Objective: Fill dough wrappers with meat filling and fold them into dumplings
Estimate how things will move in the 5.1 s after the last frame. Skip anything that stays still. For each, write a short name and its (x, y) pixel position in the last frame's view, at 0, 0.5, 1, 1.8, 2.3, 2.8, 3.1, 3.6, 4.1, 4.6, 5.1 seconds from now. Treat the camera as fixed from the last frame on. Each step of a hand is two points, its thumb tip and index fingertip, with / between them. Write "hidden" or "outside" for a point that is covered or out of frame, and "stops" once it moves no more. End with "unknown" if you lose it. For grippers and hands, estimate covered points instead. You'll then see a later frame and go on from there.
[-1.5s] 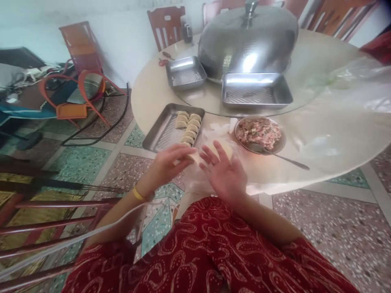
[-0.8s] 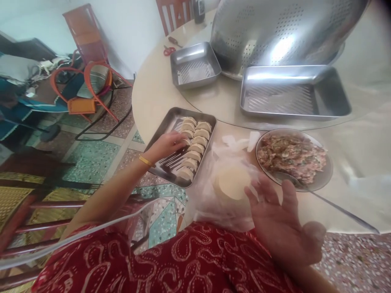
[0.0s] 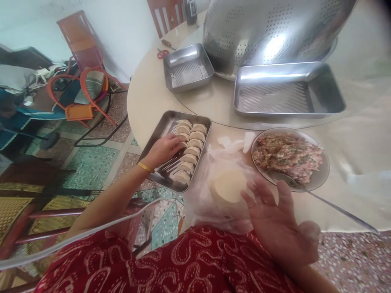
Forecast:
round dough wrapper: (230, 185) (230, 185) (230, 185) (230, 185) (234, 185) (235, 185) (235, 184) (230, 176) (238, 188) (276, 238) (276, 228)
long metal spoon: (321, 199) (321, 199) (321, 199) (321, 199) (321, 199) (321, 199) (321, 199) (321, 199) (321, 199) (321, 199) (319, 191)
left hand: (182, 145)/(184, 142) (177, 146)/(177, 139) (177, 147)/(178, 142) (197, 169)/(198, 169) (230, 197)/(230, 192) (229, 194)/(228, 193) (230, 185)/(226, 185) (220, 180)/(222, 178) (212, 162)/(257, 163) (249, 196)/(298, 213) (260, 196)/(289, 206)
right hand: (318, 222)/(282, 184) (331, 240)/(292, 201) (327, 239)/(291, 203) (283, 227)/(279, 214) (271, 248)/(261, 244) (273, 251)/(262, 245) (255, 211)/(249, 199) (236, 165)/(234, 164) (247, 209)/(239, 206) (361, 276)/(368, 269) (349, 206)/(330, 192)

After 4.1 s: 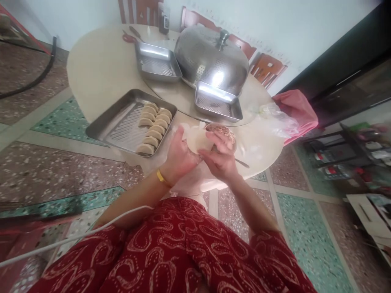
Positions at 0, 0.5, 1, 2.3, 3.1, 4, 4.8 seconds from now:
round dough wrapper: (198, 140) (214, 170) (213, 174) (215, 176) stops
long metal spoon: (238, 160) (238, 160) (233, 153) (225, 159) (235, 156) (238, 149) (238, 146)
left hand: (183, 124)/(208, 129) (202, 149)/(224, 159) (207, 156)/(221, 164) (211, 159)/(225, 164) (212, 161)/(226, 168) (210, 161)/(222, 168) (209, 160)/(222, 167)
right hand: (202, 153)/(197, 154) (243, 174)/(245, 166) (242, 156)/(236, 154) (227, 166)/(222, 162) (241, 164)/(236, 160) (240, 153)/(233, 152) (243, 144)/(237, 146)

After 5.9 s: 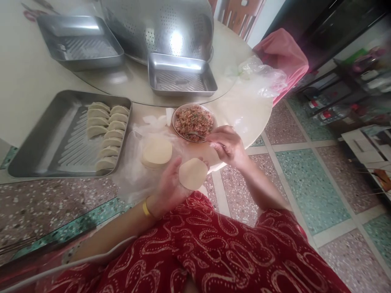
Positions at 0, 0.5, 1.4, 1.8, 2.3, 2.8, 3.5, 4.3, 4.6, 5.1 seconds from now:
round dough wrapper: (193, 173) (194, 174) (193, 173) (193, 172) (193, 172) (192, 172) (192, 172) (193, 172) (193, 172) (192, 162)
long metal spoon: (208, 139) (212, 136) (208, 136) (213, 134) (210, 134) (216, 130) (214, 129) (211, 139) (217, 128) (214, 129)
right hand: (207, 146)/(204, 144) (217, 137)/(213, 137) (216, 135)/(211, 138) (223, 126)/(217, 132) (213, 138)/(208, 138) (221, 130)/(216, 132) (225, 121)/(220, 126) (215, 141)/(211, 144) (224, 129)/(218, 131) (224, 116)/(220, 125)

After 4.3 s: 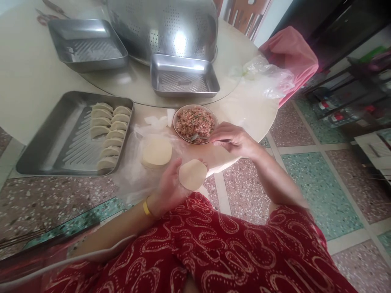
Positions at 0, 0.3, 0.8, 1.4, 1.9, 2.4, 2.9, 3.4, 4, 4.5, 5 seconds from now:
round dough wrapper: (192, 174) (192, 174) (191, 164) (191, 161) (187, 164) (188, 165) (189, 165) (186, 158) (187, 161) (188, 165) (191, 162)
long metal spoon: (211, 141) (217, 130) (215, 131) (214, 145) (219, 156) (212, 169) (208, 133) (212, 130) (217, 159) (213, 171) (208, 170)
portion of meat filling: hidden hidden (198, 136) (190, 153) (186, 162) (188, 164) (188, 164) (185, 158) (187, 160) (186, 165) (190, 162)
left hand: (184, 157)/(201, 159) (183, 157)/(201, 159) (183, 150)/(200, 152) (176, 144)/(198, 145) (173, 148)/(196, 147) (173, 149)/(195, 148) (178, 149)/(196, 150) (174, 145)/(194, 146) (173, 145)/(194, 142) (173, 149)/(196, 146) (179, 145)/(201, 143)
right hand: (214, 143)/(210, 146) (224, 131)/(218, 133) (225, 118)/(221, 126) (230, 137)/(223, 143) (241, 161)/(232, 159) (231, 175)/(224, 178) (215, 135)/(209, 135) (225, 124)/(220, 128) (237, 169)/(232, 166) (236, 181)/(229, 181) (223, 183)/(217, 189)

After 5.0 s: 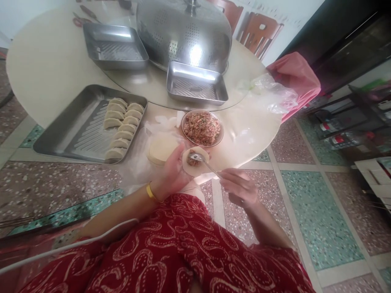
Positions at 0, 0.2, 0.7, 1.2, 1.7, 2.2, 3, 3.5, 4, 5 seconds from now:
round dough wrapper: (195, 161) (207, 145) (203, 144) (200, 150) (195, 156) (188, 152) (186, 149) (197, 155) (215, 165) (222, 174)
long metal spoon: (212, 169) (229, 144) (231, 133) (232, 139) (223, 140) (214, 154) (219, 149) (196, 138) (201, 140) (201, 140)
portion of meat filling: (194, 161) (207, 143) (203, 143) (199, 149) (195, 155) (187, 151) (186, 148) (197, 155) (215, 165) (222, 173)
left hand: (186, 143)/(206, 145) (199, 128)/(218, 131) (193, 127)/(210, 130) (189, 133)/(208, 135) (185, 138)/(204, 140) (176, 139)/(195, 136) (174, 136)/(191, 133) (186, 138)/(205, 139) (208, 145)/(226, 153) (211, 147)/(240, 159)
right hand: (225, 184)/(219, 187) (230, 161)/(228, 158) (236, 144)/(232, 139) (242, 151)/(239, 146) (231, 145)/(225, 142) (228, 168)/(225, 162) (226, 164)/(223, 157) (209, 159)/(203, 154) (256, 139)/(250, 132) (245, 174)/(221, 160)

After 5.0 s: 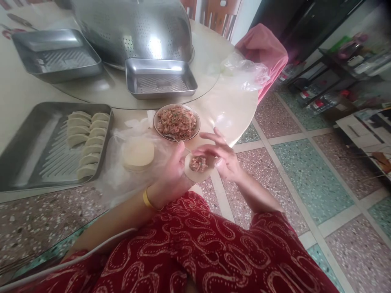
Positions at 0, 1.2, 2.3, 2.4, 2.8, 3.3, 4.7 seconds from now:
round dough wrapper: (199, 165) (196, 162) (186, 148) (187, 147) (186, 144) (185, 142) (176, 141)
portion of meat filling: (199, 164) (196, 161) (185, 146) (186, 145) (185, 143) (184, 141) (176, 141)
left hand: (183, 141)/(213, 147) (177, 141)/(205, 145) (161, 126)/(197, 128) (162, 125)/(197, 127) (164, 125)/(192, 125) (164, 123)/(191, 120) (143, 128)/(177, 117)
right hand: (215, 161)/(194, 152) (246, 131)/(225, 126) (199, 189)/(190, 167) (195, 188)/(189, 168) (231, 129)/(224, 120) (233, 139)/(215, 126) (189, 189)/(175, 177)

